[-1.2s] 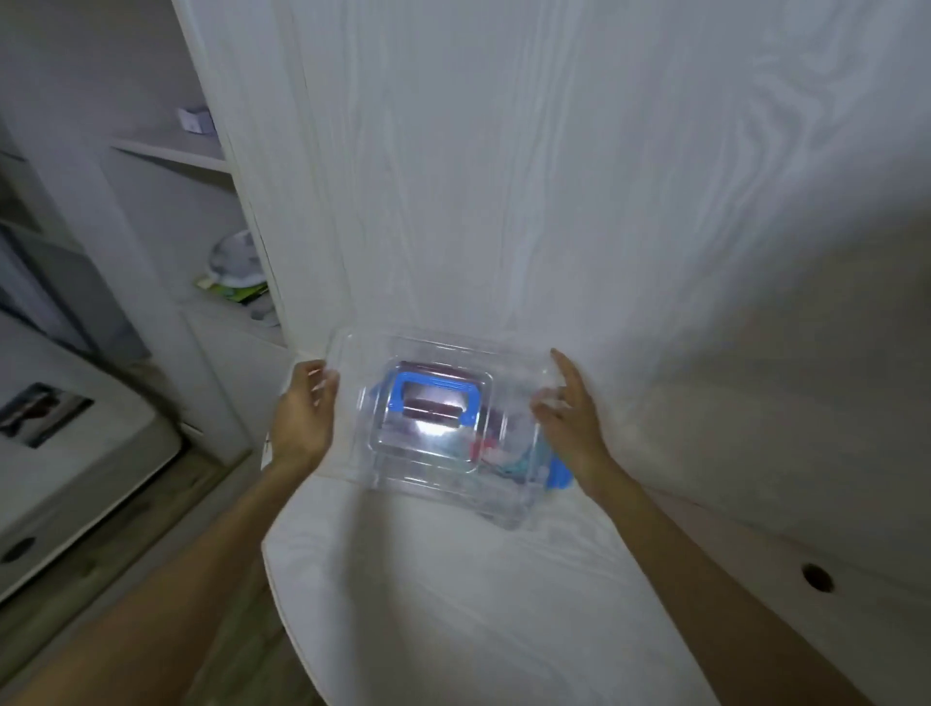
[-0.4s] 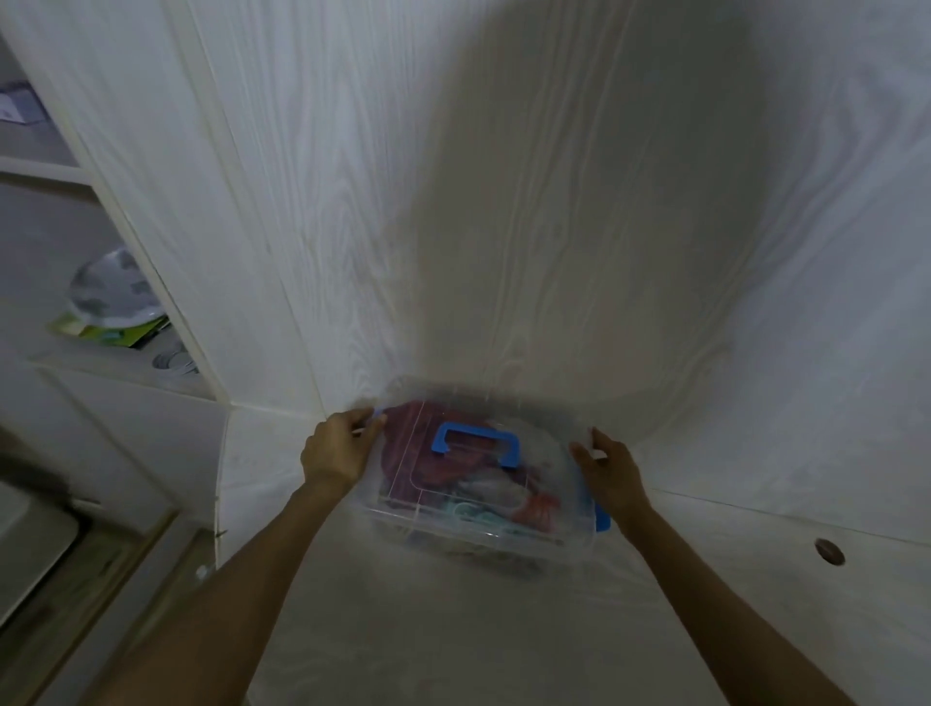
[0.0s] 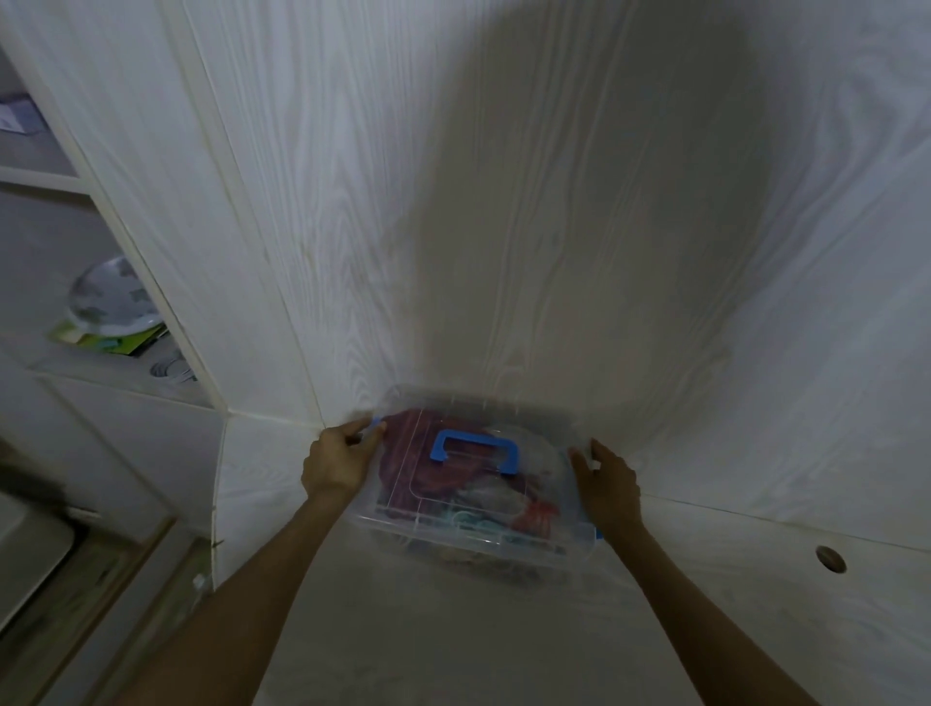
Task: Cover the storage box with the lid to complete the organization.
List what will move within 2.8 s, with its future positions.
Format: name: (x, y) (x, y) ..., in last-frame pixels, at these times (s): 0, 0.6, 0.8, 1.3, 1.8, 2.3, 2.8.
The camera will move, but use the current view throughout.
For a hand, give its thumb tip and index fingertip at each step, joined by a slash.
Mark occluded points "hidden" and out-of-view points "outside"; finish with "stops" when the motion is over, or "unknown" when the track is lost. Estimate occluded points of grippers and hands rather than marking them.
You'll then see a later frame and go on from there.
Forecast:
clear plastic lid with blue handle: (473, 470) (481, 483) (490, 480) (485, 483) stops
left hand: (384, 421)/(369, 424) (382, 433)/(390, 449) (372, 445)/(390, 460) (357, 464)/(367, 481) (389, 443)/(374, 442) (385, 445)/(342, 424) (388, 440)/(374, 435)
right hand: (570, 446)/(579, 448) (583, 459)/(593, 458) (598, 457)/(596, 470) (593, 459)/(589, 476) (592, 455)/(604, 450) (588, 452)/(603, 446) (578, 468)/(593, 453)

